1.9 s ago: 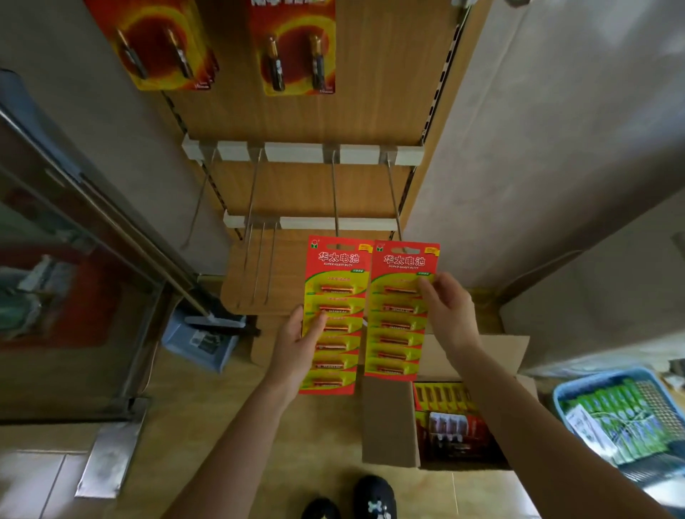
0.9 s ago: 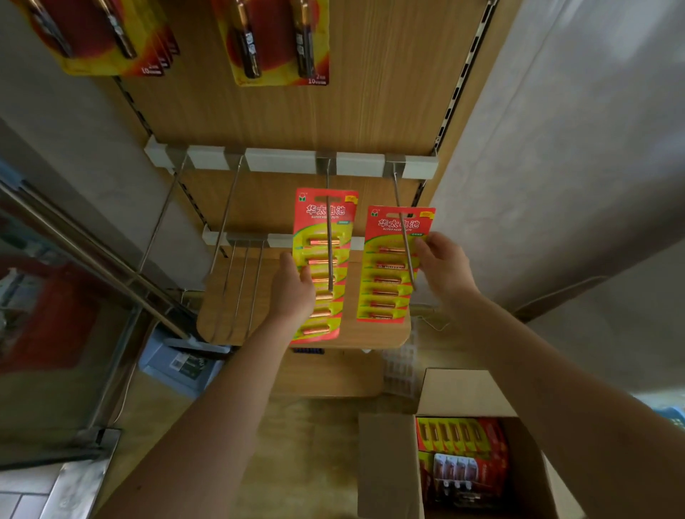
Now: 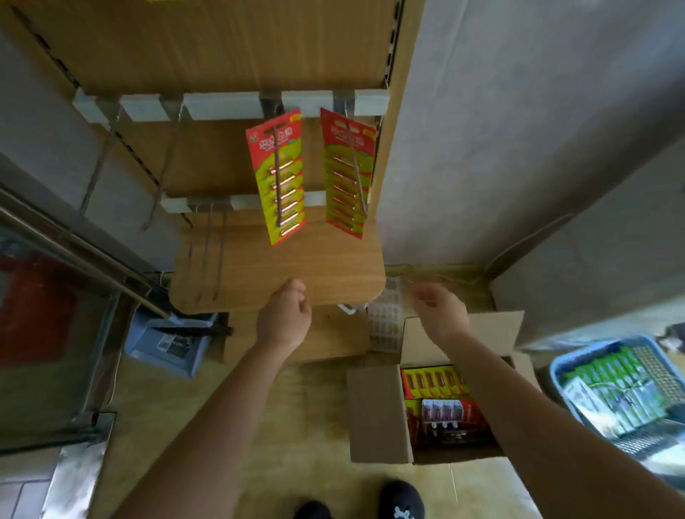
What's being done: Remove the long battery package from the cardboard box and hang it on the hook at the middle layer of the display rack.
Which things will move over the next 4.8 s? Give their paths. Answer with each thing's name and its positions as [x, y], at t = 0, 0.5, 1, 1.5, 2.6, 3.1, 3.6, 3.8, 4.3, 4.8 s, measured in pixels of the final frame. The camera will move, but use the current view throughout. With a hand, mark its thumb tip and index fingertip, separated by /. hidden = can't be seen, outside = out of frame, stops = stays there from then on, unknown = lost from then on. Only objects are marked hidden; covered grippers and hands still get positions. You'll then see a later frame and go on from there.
long red-yellow battery pack: hidden hidden hidden hidden hidden [439, 377] [431, 372] [434, 367] [399, 371] [305, 337]
long red-yellow battery pack: [439, 382] [439, 382] [439, 382] [439, 382] [442, 389] [505, 404] [512, 369] [523, 360] [500, 357] [384, 314]
left hand: [304, 295]/[304, 285] [436, 402]/[433, 396] [443, 410]/[444, 408] [427, 377]/[428, 374] [447, 372]/[440, 386] [453, 393]/[438, 373] [446, 386]/[447, 380] [454, 380]/[456, 373] [434, 384]/[434, 367] [329, 356]/[321, 336]
right hand: [415, 295]/[411, 286] [529, 408]/[516, 400] [501, 415]/[494, 410] [465, 381]/[469, 391] [469, 382]/[468, 382] [519, 407]/[520, 395] [536, 365]/[533, 371] [553, 351]/[551, 359] [542, 319]/[532, 329] [425, 283]/[409, 296]

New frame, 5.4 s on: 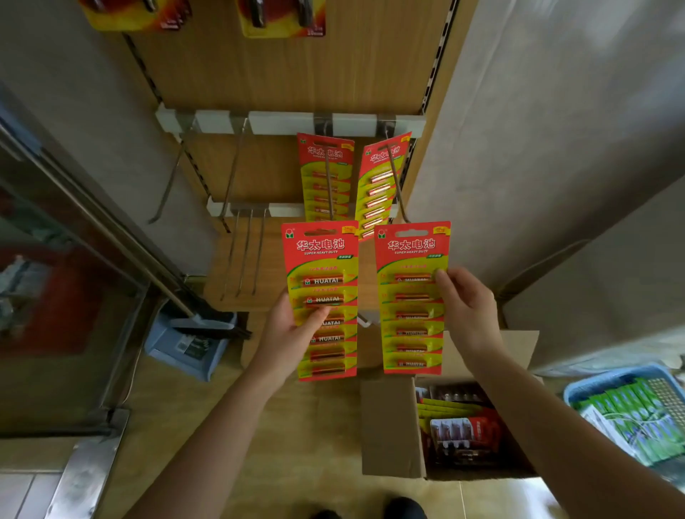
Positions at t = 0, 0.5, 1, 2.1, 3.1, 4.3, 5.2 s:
long red-yellow battery pack: [323, 301] [326, 289] [319, 256] [329, 194] stops
long red-yellow battery pack: [412, 299] [407, 287] [390, 260] [386, 185] stops
short red-white battery pack: [462, 432] [462, 432] [462, 432] [462, 432] [462, 432] [485, 410] [203, 356]
long red-yellow battery pack: hidden hidden hidden hidden hidden [558, 401] [329, 344]
left hand: [329, 305]/[324, 287] [330, 293]/[326, 277] [320, 253]/[320, 242] [327, 264]/[330, 258] [474, 421]/[476, 420] [472, 407]/[480, 407] [183, 356]/[194, 348]
right hand: [440, 269]/[426, 279] [433, 259]/[423, 269] [413, 227]/[404, 241] [425, 268]/[418, 264] [542, 438]/[525, 434] [562, 382]/[556, 378] [349, 300]/[351, 285]

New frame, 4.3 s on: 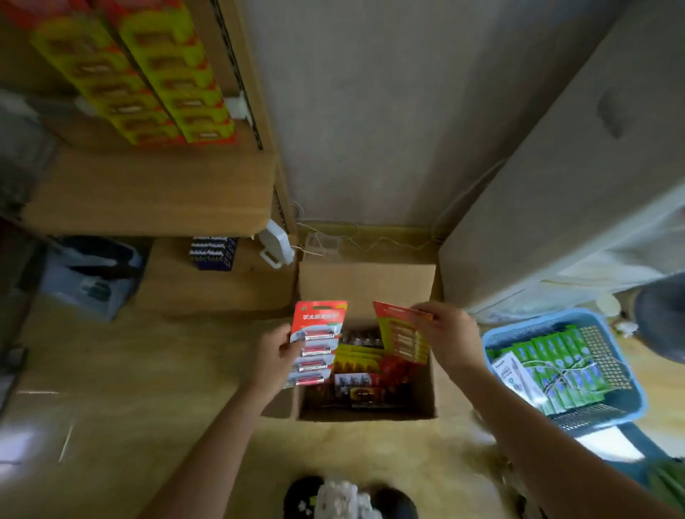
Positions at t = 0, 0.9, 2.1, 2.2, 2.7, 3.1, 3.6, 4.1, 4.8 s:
short red-white battery pack: [316, 342] outside outside outside outside outside outside stops
long red-yellow battery pack: [404, 333] outside outside outside [18, 72] [37, 46] [71, 57] stops
left hand: [304, 339]/[311, 339] outside outside outside outside outside outside [163, 299]/[174, 300] [335, 379]/[338, 381]
right hand: [409, 311]/[408, 307] outside outside outside outside outside [82, 85]/[103, 69] [295, 306]/[287, 293] [413, 385]/[401, 379]

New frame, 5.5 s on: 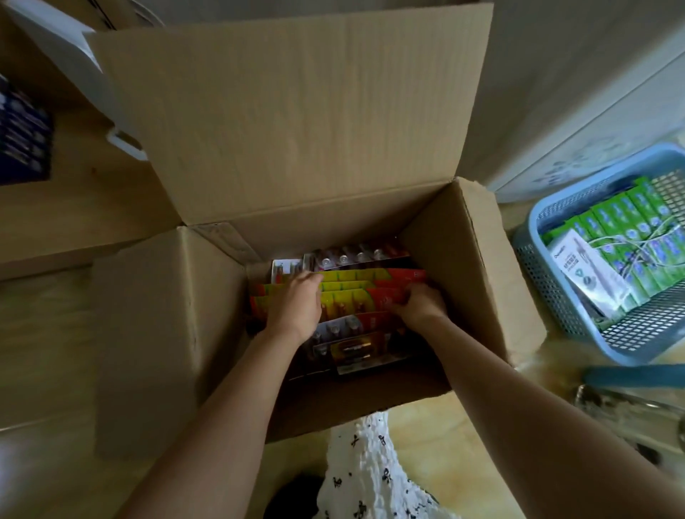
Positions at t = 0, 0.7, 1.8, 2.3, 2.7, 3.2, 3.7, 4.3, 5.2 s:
long red-yellow battery pack: [351, 302] [351, 319] hidden hidden hidden hidden hidden hidden hidden
left hand: [316, 282]/[323, 266] [332, 313]/[328, 313] unknown
right hand: [384, 303]/[397, 293] [405, 305]/[394, 301] unknown

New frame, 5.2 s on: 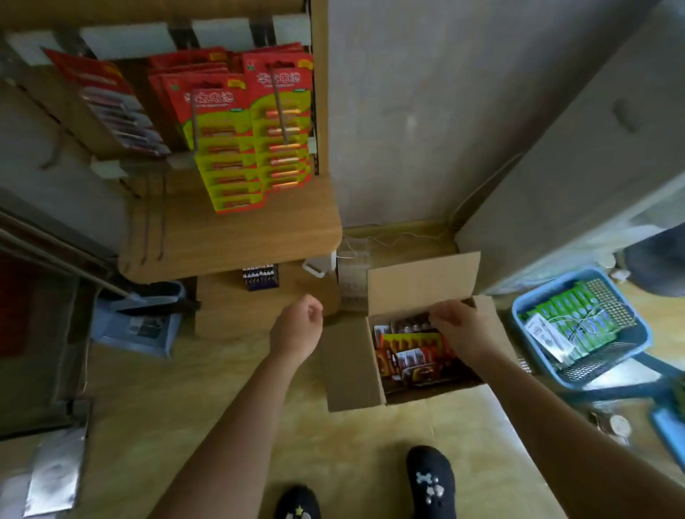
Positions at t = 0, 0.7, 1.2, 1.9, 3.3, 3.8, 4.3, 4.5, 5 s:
short red-white battery pack: [417, 361] [417, 361] [417, 361] [422, 358] [411, 330] [307, 342] [93, 331] [67, 302] [72, 243]
long red-yellow battery pack: [412, 341] [412, 341] [412, 341] [467, 329] [477, 304] [397, 295] [236, 259] [228, 228] [239, 227]
left hand: [317, 305]/[323, 307] [419, 351]/[421, 354] [405, 345]/[407, 341] [408, 358]/[408, 350] [413, 339]/[412, 336] [313, 354]/[309, 338] [102, 348]/[99, 317] [77, 316]/[74, 286] [84, 263]/[76, 236]
right hand: [434, 313]/[429, 308] [494, 350]/[482, 344] [443, 341]/[439, 318] [472, 324]/[471, 321] [489, 297]/[489, 295] [408, 273]/[403, 267] [219, 201]/[225, 198] [204, 154]/[213, 157] [218, 159]/[229, 169]

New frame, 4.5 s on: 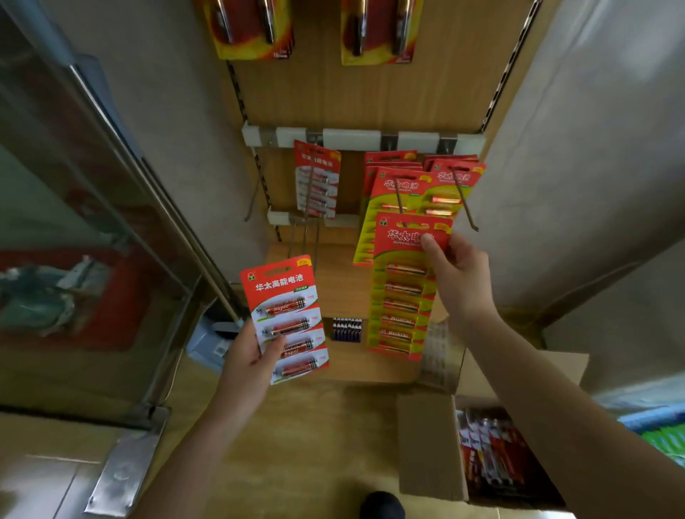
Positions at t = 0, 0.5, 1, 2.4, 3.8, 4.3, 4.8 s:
short red-white battery pack: [286, 320] [295, 268] [264, 265] [254, 201] [302, 189] hidden hidden
long red-yellow battery pack: [406, 287] [402, 286] [389, 220] [390, 227] [390, 227] [390, 227] hidden
left hand: [285, 332]/[288, 308] [291, 292]/[296, 271] [265, 288]/[271, 271] [245, 205]/[255, 209] [460, 399]/[462, 398] [530, 446]/[529, 451] [477, 416]/[476, 417]
right hand: [424, 231]/[419, 232] [416, 233]/[413, 241] [399, 191]/[405, 190] [282, 190]/[285, 195] [528, 424]/[507, 419] [601, 467]/[583, 464] [504, 422]/[501, 434]

